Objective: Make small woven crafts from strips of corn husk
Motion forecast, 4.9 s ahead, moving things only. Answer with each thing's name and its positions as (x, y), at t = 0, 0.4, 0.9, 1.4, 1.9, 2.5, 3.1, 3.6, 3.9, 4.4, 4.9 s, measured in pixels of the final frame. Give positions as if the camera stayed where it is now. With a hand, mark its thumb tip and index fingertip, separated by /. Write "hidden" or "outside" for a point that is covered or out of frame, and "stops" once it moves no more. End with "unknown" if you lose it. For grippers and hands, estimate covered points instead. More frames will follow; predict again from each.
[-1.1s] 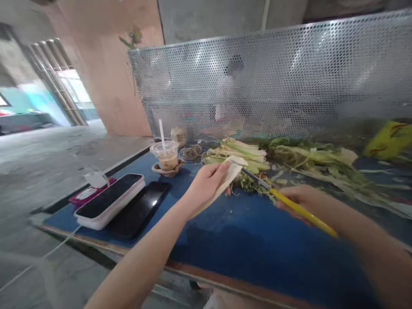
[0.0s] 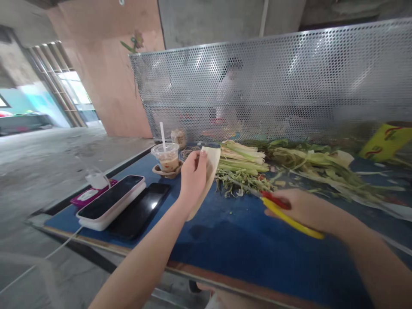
scissors with red and yellow handles: (274, 204) (264, 220) stops
pale corn husk: (207, 179) (208, 180) (210, 183) (235, 209) (249, 224) (251, 235) (247, 235) (242, 228) (242, 228) (276, 216) (332, 167)
left hand: (204, 153)/(207, 163) (205, 155)/(208, 159) (210, 158)/(212, 161) (227, 170)/(228, 176) (240, 180)/(237, 187) (242, 182)/(235, 192) (240, 188)/(241, 192) (240, 182)/(235, 187) (241, 185)/(243, 185) (275, 267)/(296, 279) (200, 180)/(192, 186)
right hand: (263, 212)/(273, 213) (258, 197)/(257, 197) (250, 185)/(246, 186) (242, 165)/(238, 165) (246, 175)/(247, 185) (247, 178)/(261, 191) (245, 180)/(251, 191) (247, 177)/(255, 189) (248, 174)/(254, 185) (313, 153)/(307, 156) (344, 152)/(340, 154)

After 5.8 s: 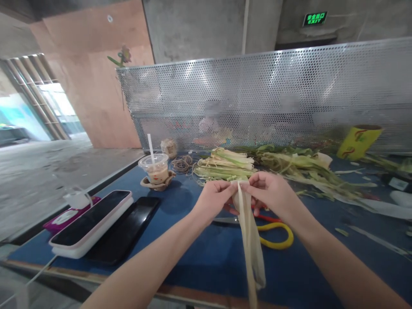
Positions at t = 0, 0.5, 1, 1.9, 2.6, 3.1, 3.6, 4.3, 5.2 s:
pale corn husk: (250, 236) (257, 236) (259, 236) (245, 237) (243, 235) (281, 181) (309, 178) (246, 240) (248, 246)
left hand: (243, 183)/(244, 195) (248, 189)/(248, 201) (243, 188)/(242, 194) (239, 192)/(244, 193) (241, 191)/(237, 196) (263, 236)/(266, 244) (208, 227)/(195, 235) (236, 187)/(234, 194) (232, 188)/(233, 197)
right hand: (239, 186)/(250, 188) (242, 188)/(244, 186) (243, 184)/(248, 193) (241, 183)/(246, 192) (244, 177)/(248, 189) unknown

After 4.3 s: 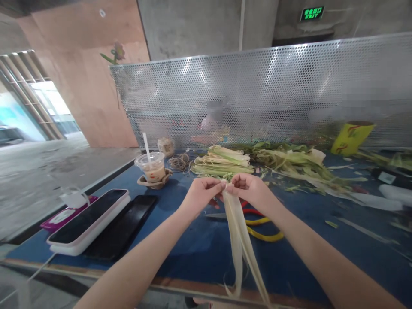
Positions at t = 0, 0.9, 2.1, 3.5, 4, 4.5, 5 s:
pale corn husk: (238, 233) (241, 239) (231, 234) hidden (230, 227) (225, 228) (226, 231)
right hand: (225, 189)/(234, 187) (228, 187)/(233, 195) (229, 183)/(232, 193) (359, 145)/(352, 145) unknown

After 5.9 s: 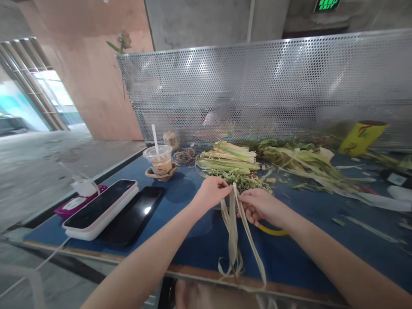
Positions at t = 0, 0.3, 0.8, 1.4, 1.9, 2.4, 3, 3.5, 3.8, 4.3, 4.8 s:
pale corn husk: (236, 230) (234, 233) (262, 225) (255, 235) (257, 220) (255, 217) (253, 215) (251, 213) (250, 213) (256, 217) (253, 218)
left hand: (232, 187)/(229, 195) (238, 186)/(233, 196) (222, 188)/(213, 195) (222, 200)/(222, 203) (240, 186)/(244, 182) (243, 184)/(245, 184) (243, 184)/(238, 182) (240, 179)/(241, 180) (229, 173)/(228, 175) (235, 179)/(235, 181) (244, 181)/(240, 184)
right hand: (235, 198)/(241, 206) (235, 198)/(242, 205) (239, 190)/(239, 199) (231, 205)/(237, 210) (240, 191)/(246, 191) (244, 187)/(248, 186) (247, 184)/(250, 188) (249, 182)/(251, 185) (246, 184)/(249, 185) (246, 188)/(253, 188) (243, 188)/(250, 188)

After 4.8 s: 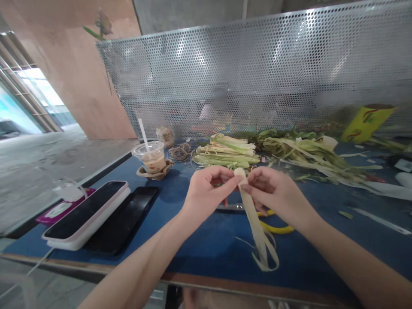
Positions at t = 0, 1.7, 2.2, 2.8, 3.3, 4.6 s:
pale corn husk: (254, 220) (259, 184) (234, 266) (232, 226) (232, 228) (234, 237)
left hand: (242, 178)/(237, 182) (184, 167)/(189, 163) (187, 165)/(202, 151) (181, 143)/(185, 142) (173, 143)/(177, 141) (154, 133)/(158, 128)
right hand: (241, 186)/(249, 185) (292, 200)/(292, 204) (261, 250)/(246, 261) (258, 217)/(260, 225) (262, 226)/(271, 237) (181, 152)/(182, 149)

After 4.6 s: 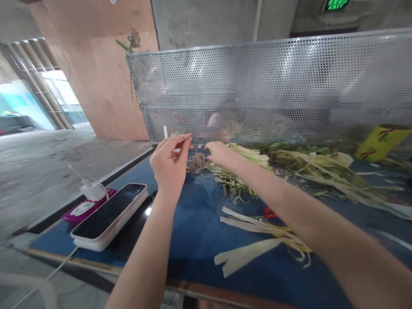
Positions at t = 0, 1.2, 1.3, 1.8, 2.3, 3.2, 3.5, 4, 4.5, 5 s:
scissors with red and yellow handles: (270, 218) (291, 179) (288, 171) (250, 185) (246, 188) (244, 189) (241, 190) (242, 193) stops
brown twine: (196, 161) (204, 164) (202, 164) (198, 165) (208, 168) (212, 169) (209, 169) (201, 165) (203, 164) (206, 165)
left hand: (188, 141)/(192, 136) (203, 148)/(207, 142) (203, 148)/(206, 143) (192, 140)/(193, 136) (212, 147)/(215, 142) (220, 153)/(223, 150) (216, 150)/(217, 148) (199, 145)/(198, 146) (204, 145)/(203, 145) (210, 147)/(208, 146)
right hand: (202, 159)/(201, 156) (317, 179)/(313, 177) (311, 181)/(307, 175) (251, 196)/(266, 187) (243, 197)/(265, 193) (241, 200)/(264, 199) (239, 200)/(261, 203) (240, 202)/(263, 212) stops

